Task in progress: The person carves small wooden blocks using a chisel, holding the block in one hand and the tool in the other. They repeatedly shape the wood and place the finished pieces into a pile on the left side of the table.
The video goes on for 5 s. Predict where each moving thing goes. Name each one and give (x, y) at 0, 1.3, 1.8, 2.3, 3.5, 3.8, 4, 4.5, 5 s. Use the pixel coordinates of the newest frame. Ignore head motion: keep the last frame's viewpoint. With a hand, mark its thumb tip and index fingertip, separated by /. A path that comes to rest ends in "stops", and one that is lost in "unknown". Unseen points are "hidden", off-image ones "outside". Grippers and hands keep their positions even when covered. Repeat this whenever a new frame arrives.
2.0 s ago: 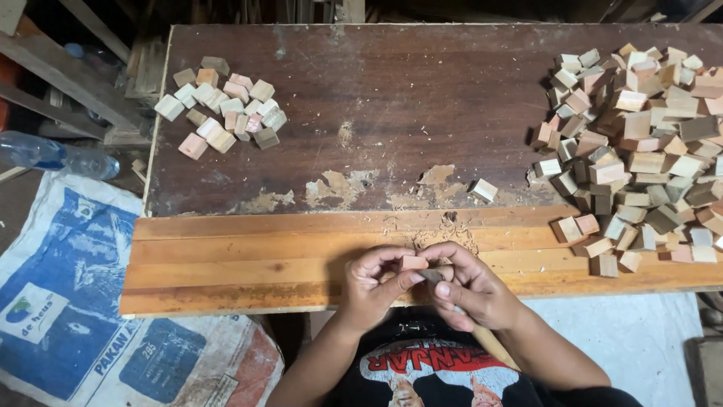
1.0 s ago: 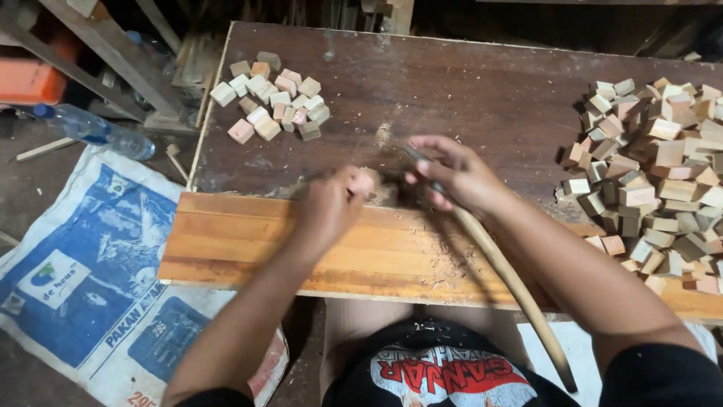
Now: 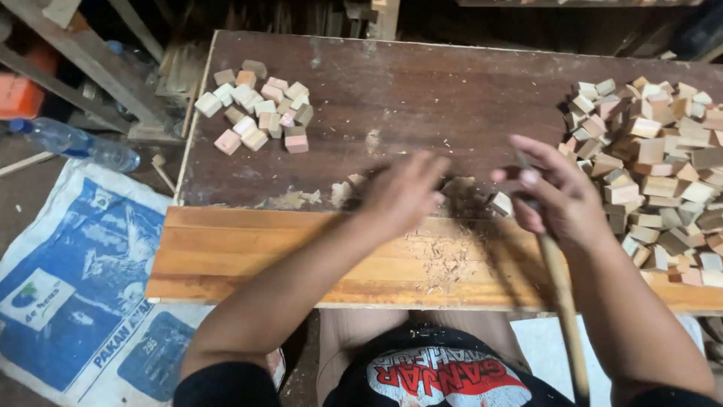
long wooden-handled chisel: (557, 271) (503, 336) (504, 333) (511, 340) (504, 328) (503, 337) (501, 334) (504, 332) (497, 335)
pale tan wooden block: (499, 205) (444, 251) (445, 251) (445, 260) (447, 273) (439, 263) (437, 266) (437, 261) (436, 257)
left hand: (437, 196)/(446, 161) (435, 263)/(432, 247) (439, 262)/(434, 249) (443, 277)/(435, 256) (447, 278)/(443, 260) (432, 270)/(430, 251) (436, 266)/(436, 253) (443, 276)/(433, 246) (436, 274)/(428, 249)
right hand: (525, 180)/(512, 141) (453, 282)/(442, 242) (458, 279)/(445, 246) (475, 291)/(453, 253) (471, 269)/(454, 248) (461, 287)/(445, 252) (461, 281)/(446, 256) (469, 279)/(453, 251) (455, 286)/(440, 249)

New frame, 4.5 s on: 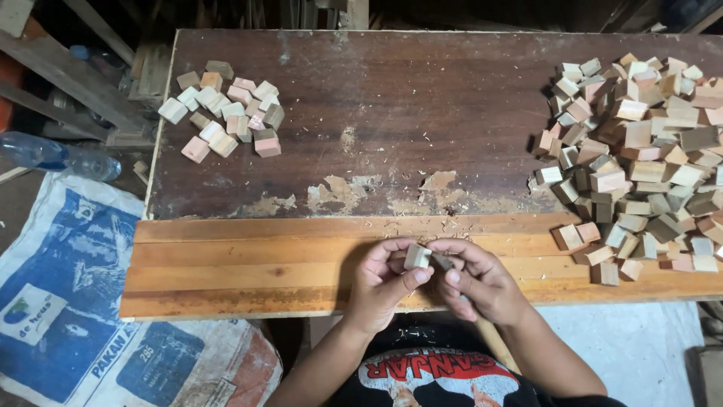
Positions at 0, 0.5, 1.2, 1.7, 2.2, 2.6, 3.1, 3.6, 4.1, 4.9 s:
left hand: (425, 272)/(415, 241) (417, 271)/(409, 245) (421, 280)/(411, 255) (407, 263)/(416, 242) (418, 270)/(408, 252) (424, 271)/(416, 250) (415, 273)/(413, 254) (415, 268)/(409, 243) (418, 262)/(416, 248) (422, 268)/(419, 254)
right hand: (451, 275)/(434, 246) (436, 283)/(420, 245) (439, 284)/(422, 254) (449, 274)/(431, 244) (434, 286)/(417, 256) (440, 282)/(423, 252) (462, 270)/(445, 235) (434, 285)/(421, 248) (440, 275)/(422, 243) (440, 278)/(422, 242)

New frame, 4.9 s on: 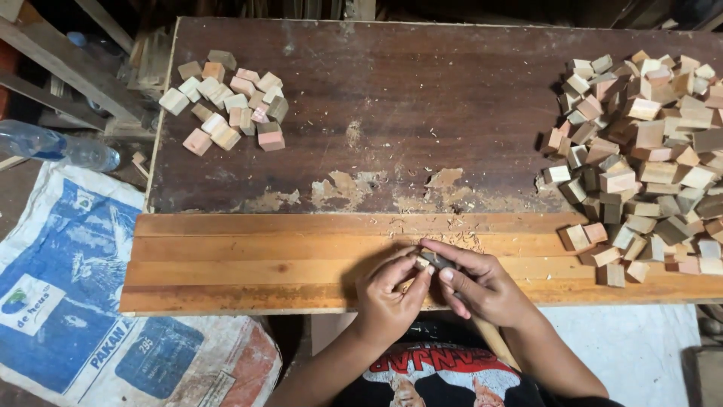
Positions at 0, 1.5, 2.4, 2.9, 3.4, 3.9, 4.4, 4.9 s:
right hand: (444, 278)/(427, 242) (457, 269)/(441, 245) (447, 293)/(430, 254) (459, 280)/(441, 242) (461, 275)/(444, 248) (446, 286)/(428, 253) (449, 287)/(433, 257) (445, 289)/(425, 264)

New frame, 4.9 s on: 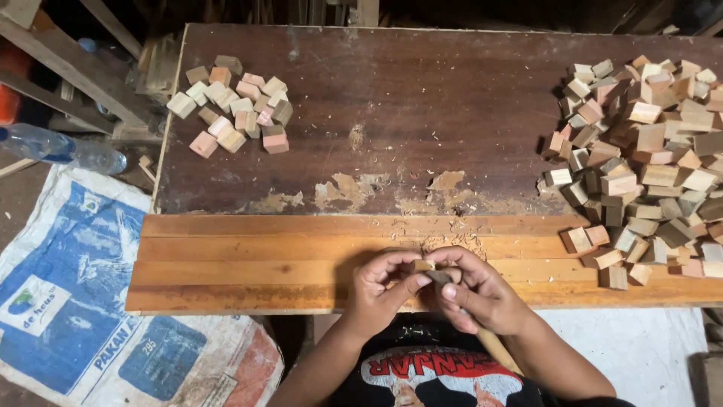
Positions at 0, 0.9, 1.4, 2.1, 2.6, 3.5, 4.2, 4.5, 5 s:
long wooden-handled chisel: (488, 338) (496, 314) (436, 233) (378, 170) (391, 187) (608, 356) (476, 339) (487, 327) (479, 336)
pale tan wooden block: (424, 266) (401, 258) (255, 141) stops
cream wooden block: (557, 177) (557, 177) (557, 177) (557, 177) (557, 177) hidden (411, 255) (418, 264) (417, 260)
left hand: (424, 282)/(421, 258) (401, 269)/(404, 248) (270, 173)/(215, 135) (192, 73)/(154, 49) (159, 54)/(163, 41) (541, 161)/(530, 156) (413, 271)/(407, 255) (420, 274)/(411, 256) (416, 269)/(410, 253)
right hand: (445, 290)/(425, 266) (467, 262)/(451, 233) (353, 153)/(346, 146) (304, 84)/(308, 69) (328, 98)/(322, 81) (618, 282)/(601, 247) (426, 284)/(413, 244) (446, 266)/(430, 240) (436, 282)/(419, 247)

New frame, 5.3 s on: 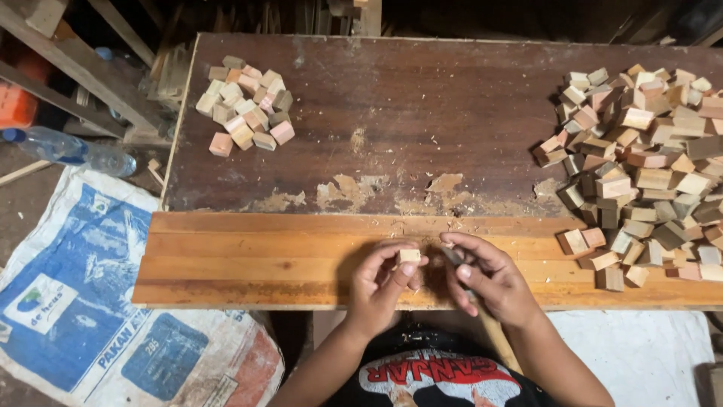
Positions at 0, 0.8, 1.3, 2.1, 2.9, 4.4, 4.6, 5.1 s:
long wooden-handled chisel: (489, 322) (480, 328) (479, 326) (477, 332) (478, 326) (480, 329) (477, 333) (474, 331)
left hand: (410, 268)/(415, 251) (416, 276)/(414, 259) (419, 275)/(412, 247) (415, 281)/(407, 255) (415, 263)/(412, 247) (411, 258)/(406, 239) stops
right hand: (461, 274)/(445, 237) (442, 281)/(424, 258) (443, 279)/(425, 245) (439, 287)/(420, 252) (440, 278)/(423, 249) (442, 278)/(428, 244) (433, 282)/(421, 244) (428, 278)/(416, 248)

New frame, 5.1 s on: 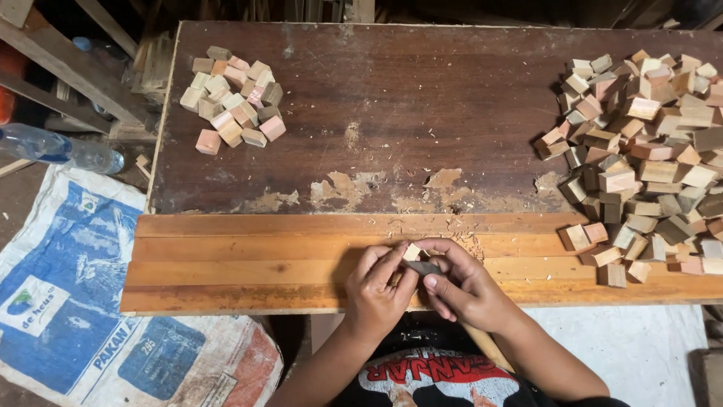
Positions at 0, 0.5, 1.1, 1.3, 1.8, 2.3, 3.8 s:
cream wooden block: (411, 252) (413, 259) (415, 267) (413, 258) stops
left hand: (406, 263)/(405, 243) (415, 275)/(411, 248) (413, 283)/(409, 262) (412, 270)/(408, 248) (416, 276)/(409, 251) (419, 280)/(413, 255) (421, 272)/(410, 247)
right hand: (427, 279)/(414, 248) (443, 281)/(425, 249) (442, 285)/(422, 264) (444, 281)/(426, 259) (435, 288)/(416, 250) stops

